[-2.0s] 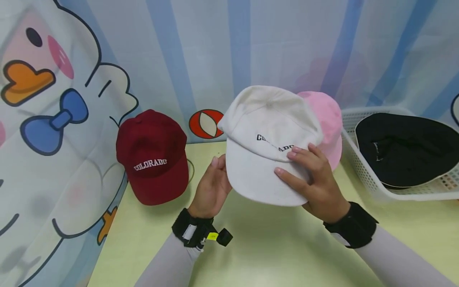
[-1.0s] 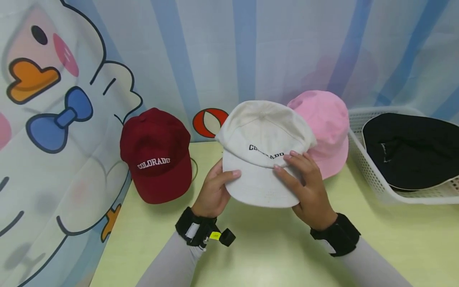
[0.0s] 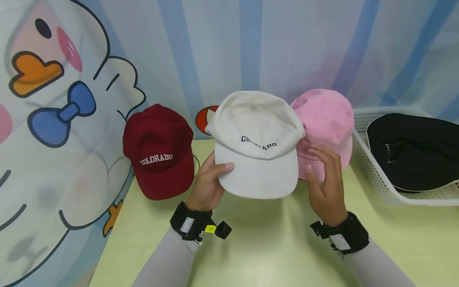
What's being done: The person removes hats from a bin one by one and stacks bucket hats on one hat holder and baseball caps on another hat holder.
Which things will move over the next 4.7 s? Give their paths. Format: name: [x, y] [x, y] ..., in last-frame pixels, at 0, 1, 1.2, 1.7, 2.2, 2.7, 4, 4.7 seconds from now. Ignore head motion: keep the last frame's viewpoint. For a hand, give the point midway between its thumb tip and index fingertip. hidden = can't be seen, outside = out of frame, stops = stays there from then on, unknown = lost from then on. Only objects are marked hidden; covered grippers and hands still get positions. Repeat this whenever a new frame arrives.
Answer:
white Colorado baseball cap: [257, 143] [247, 138] [246, 137] [235, 132] [219, 120] [198, 107] [149, 95] [149, 112]
left hand: [233, 154] [226, 147] [224, 146] [213, 146] [196, 136] [173, 125] [128, 116] [134, 133]
right hand: [301, 157] [276, 172] [274, 171] [266, 165] [250, 155] [232, 144] [189, 126] [188, 139]

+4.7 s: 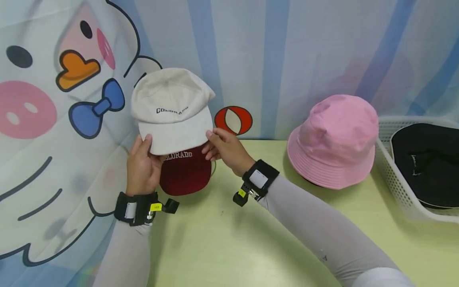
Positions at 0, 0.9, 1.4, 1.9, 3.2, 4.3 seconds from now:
white Colorado baseball cap: [173, 110] [173, 120] [174, 125] [175, 129] [177, 141] [172, 111]
left hand: [157, 130] [157, 140] [158, 145] [159, 149] [167, 165] [156, 137]
right hand: [207, 138] [208, 148] [209, 153] [210, 157] [213, 167] [211, 138]

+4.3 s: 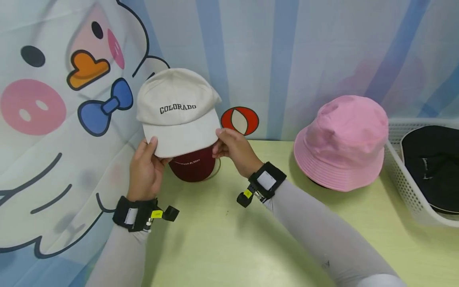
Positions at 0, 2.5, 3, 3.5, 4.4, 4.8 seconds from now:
white Colorado baseball cap: [179, 111] [257, 143] [255, 132] [242, 101] [195, 75] [183, 84]
left hand: [163, 136] [216, 158] [213, 151] [204, 126] [173, 102] [164, 108]

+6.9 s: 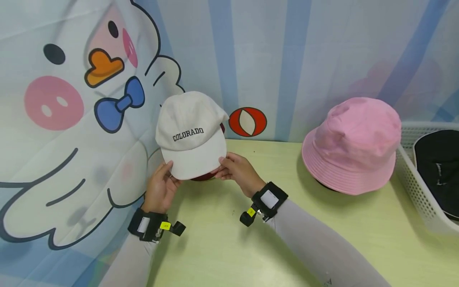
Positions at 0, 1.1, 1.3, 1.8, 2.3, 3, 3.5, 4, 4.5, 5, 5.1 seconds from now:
white Colorado baseball cap: [191, 135] [194, 146] stops
left hand: [177, 159] [183, 171] [182, 172] [183, 173] [182, 173] [180, 174] [179, 180] [180, 183] [196, 177] [214, 166] [217, 165]
right hand: [218, 161] [222, 175] [222, 176] [221, 177] [220, 179] [220, 178] [223, 177] [234, 181] [252, 184] [269, 189] [275, 187]

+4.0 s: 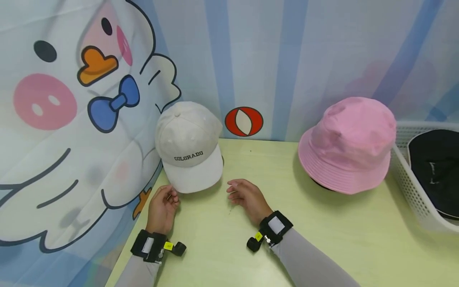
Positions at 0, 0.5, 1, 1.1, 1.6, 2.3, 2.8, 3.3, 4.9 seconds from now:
left hand: [176, 183] [192, 177] [210, 166] [214, 165] [233, 160] [256, 160] [266, 160] stops
right hand: [230, 181] [248, 183] [266, 188] [271, 187] [310, 183] [369, 190] [402, 184] [428, 181] unknown

